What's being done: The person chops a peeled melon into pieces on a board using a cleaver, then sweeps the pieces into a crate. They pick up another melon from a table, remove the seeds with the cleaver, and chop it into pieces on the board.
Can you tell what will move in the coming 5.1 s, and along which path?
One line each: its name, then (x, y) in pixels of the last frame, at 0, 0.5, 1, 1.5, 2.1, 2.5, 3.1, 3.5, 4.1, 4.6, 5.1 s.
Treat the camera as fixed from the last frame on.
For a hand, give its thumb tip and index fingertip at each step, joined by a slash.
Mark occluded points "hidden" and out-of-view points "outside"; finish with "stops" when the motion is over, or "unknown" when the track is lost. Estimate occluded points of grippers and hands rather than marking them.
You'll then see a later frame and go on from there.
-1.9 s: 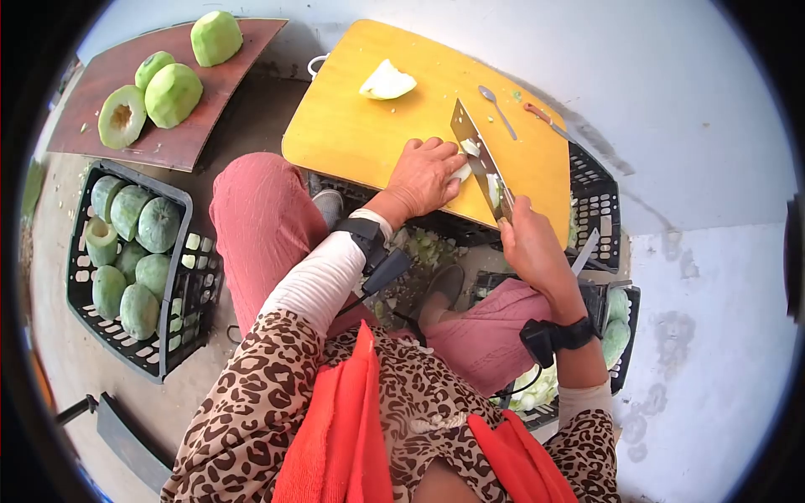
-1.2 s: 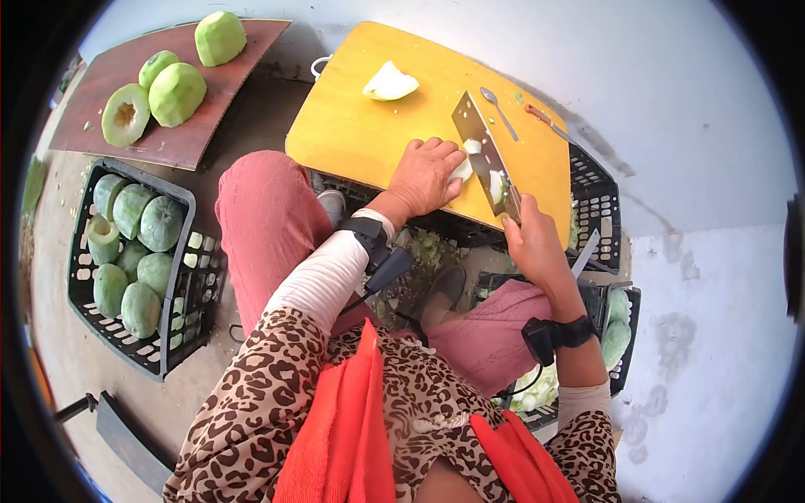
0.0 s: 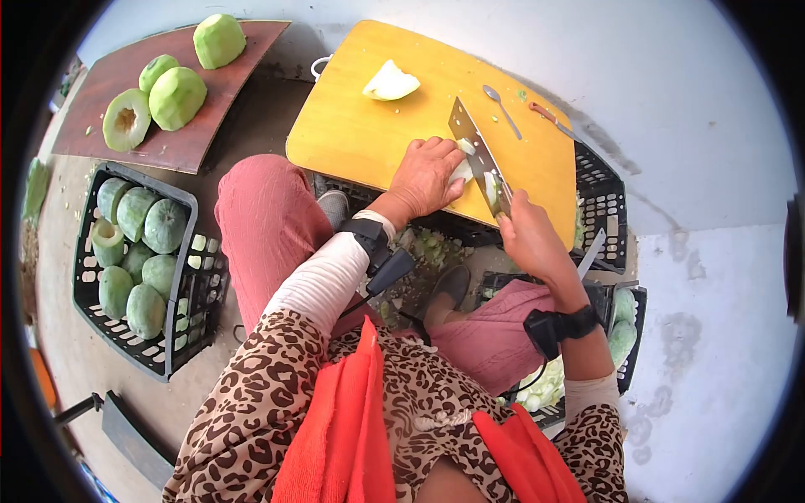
right hand: (504, 218)/(517, 211) (505, 210)/(519, 203) (494, 206)/(506, 201) (508, 226)/(520, 216) (491, 199)/(503, 192) (505, 231)/(519, 221) (494, 204)/(507, 197) (501, 230)/(514, 221) (499, 215)/(514, 210) (499, 224)/(513, 217) (488, 215)/(501, 210)

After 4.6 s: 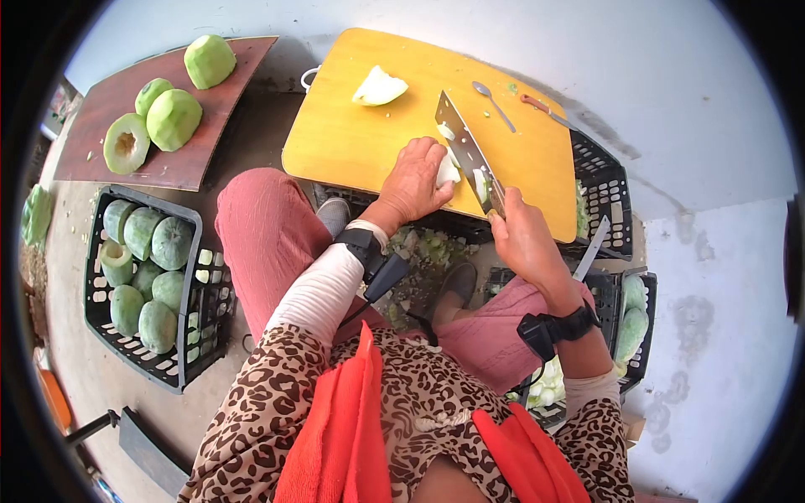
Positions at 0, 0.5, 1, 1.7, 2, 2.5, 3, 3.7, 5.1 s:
steel cleaver: (468, 153) (461, 151) (465, 164) (468, 167) (452, 150) (462, 147) (446, 135) (466, 165) (466, 167)
right hand: (495, 217)/(509, 210) (484, 210)/(497, 204) (491, 224)/(503, 215) (497, 232)/(510, 224) (478, 211)/(491, 205) (491, 214)/(505, 206) (470, 196)/(479, 188) (497, 232)/(511, 223) (498, 238)/(513, 230)

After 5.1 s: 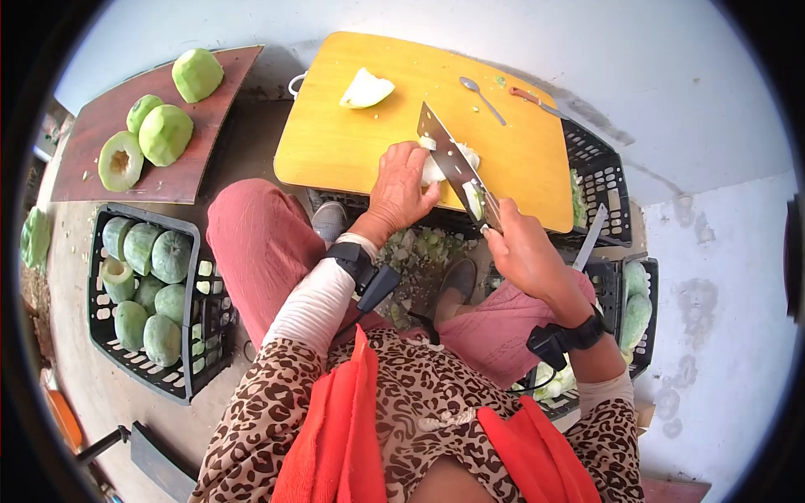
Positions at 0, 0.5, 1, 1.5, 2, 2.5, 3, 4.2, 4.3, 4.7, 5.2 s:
steel cleaver: (455, 163) (432, 138) (449, 149) (453, 148) (456, 167) (431, 138) (448, 160) (449, 163) (449, 162) (442, 160) (441, 135)
right hand: (492, 232)/(506, 223) (459, 198)/(471, 189) (477, 211)/(490, 202) (478, 206)/(490, 201) (491, 233)/(506, 225) (458, 199)/(469, 191) (482, 226)/(497, 217) (483, 230)/(497, 218) (485, 230)/(499, 219) (477, 231)/(489, 221) (460, 193)/(473, 181)

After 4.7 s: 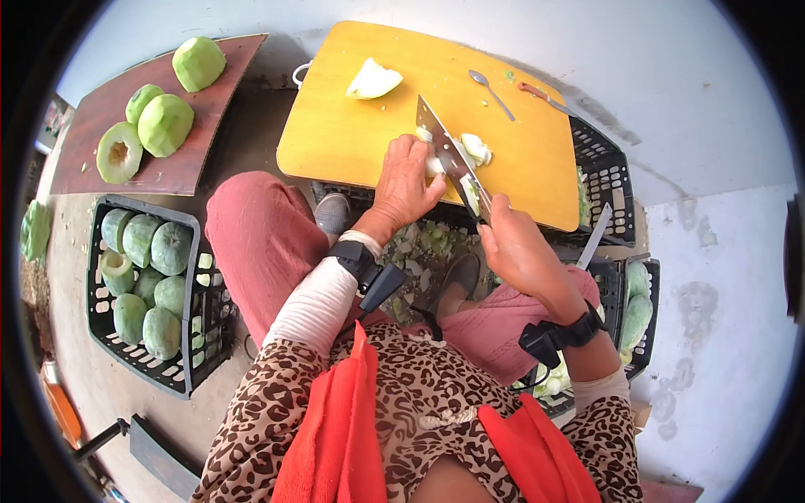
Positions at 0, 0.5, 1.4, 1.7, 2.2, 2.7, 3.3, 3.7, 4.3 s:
steel cleaver: (452, 156) (451, 130) (442, 147) (430, 120) (441, 145) (440, 133) (453, 124) (448, 149) (428, 129)
right hand: (486, 230)/(498, 220) (468, 190)/(481, 177) (473, 221)/(488, 209) (452, 183)/(466, 175) (466, 207)/(479, 198) (460, 191)/(474, 181) (472, 186)/(486, 178) (478, 219)/(492, 207) (453, 193)/(465, 184)

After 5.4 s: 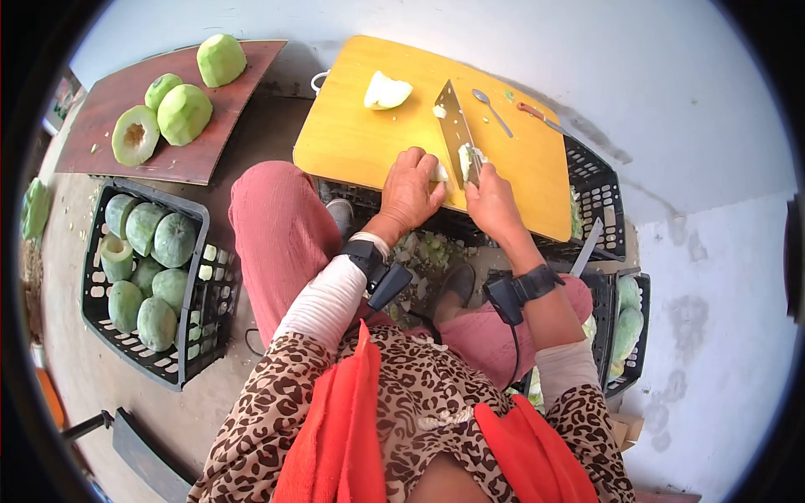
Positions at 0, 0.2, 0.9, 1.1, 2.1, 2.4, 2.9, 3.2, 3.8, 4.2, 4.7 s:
steel cleaver: (457, 132) (459, 141) (454, 155) (453, 153) (452, 141) (450, 149) (443, 144) (433, 133) (448, 129) (447, 134) (453, 138)
right hand: (468, 185)/(481, 178) (478, 203)/(491, 192) (478, 219)/(491, 209) (476, 217)/(489, 208) (475, 205)/(486, 194) (474, 213)/(486, 201) (468, 205)/(481, 196) (453, 191)/(465, 183) (464, 183)/(475, 176) (461, 190)/(473, 183) (472, 197)/(483, 190)

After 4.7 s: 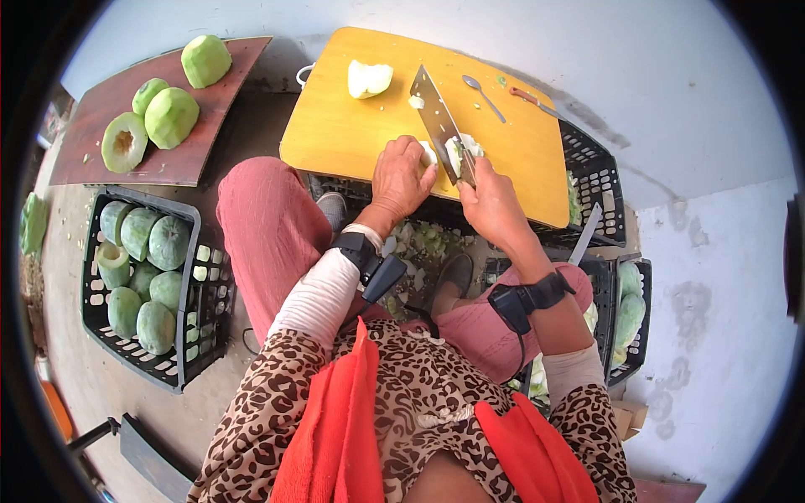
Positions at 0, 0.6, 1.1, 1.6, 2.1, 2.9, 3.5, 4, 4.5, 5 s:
steel cleaver: (440, 124) (442, 135) (437, 132) (430, 129) (435, 116) (486, 129) (490, 137) (512, 133) (505, 119) (504, 123)
left hand: (432, 169)/(422, 158) (431, 169)/(421, 159) (433, 171)/(422, 158) (431, 170)/(423, 156) (433, 165)/(430, 148) (429, 111)/(411, 107) (424, 95)/(421, 95) (419, 106)/(418, 107) (499, 141)/(471, 128) (459, 106)/(488, 118)
right hand: (463, 185)/(474, 177) (467, 199)/(480, 189) (462, 194)/(474, 188) (452, 185)/(465, 177) (453, 174)/(465, 167) (496, 162)/(495, 166) (505, 187)/(501, 181) (519, 183)/(515, 179) (503, 173)/(504, 169) (516, 177)/(511, 153)

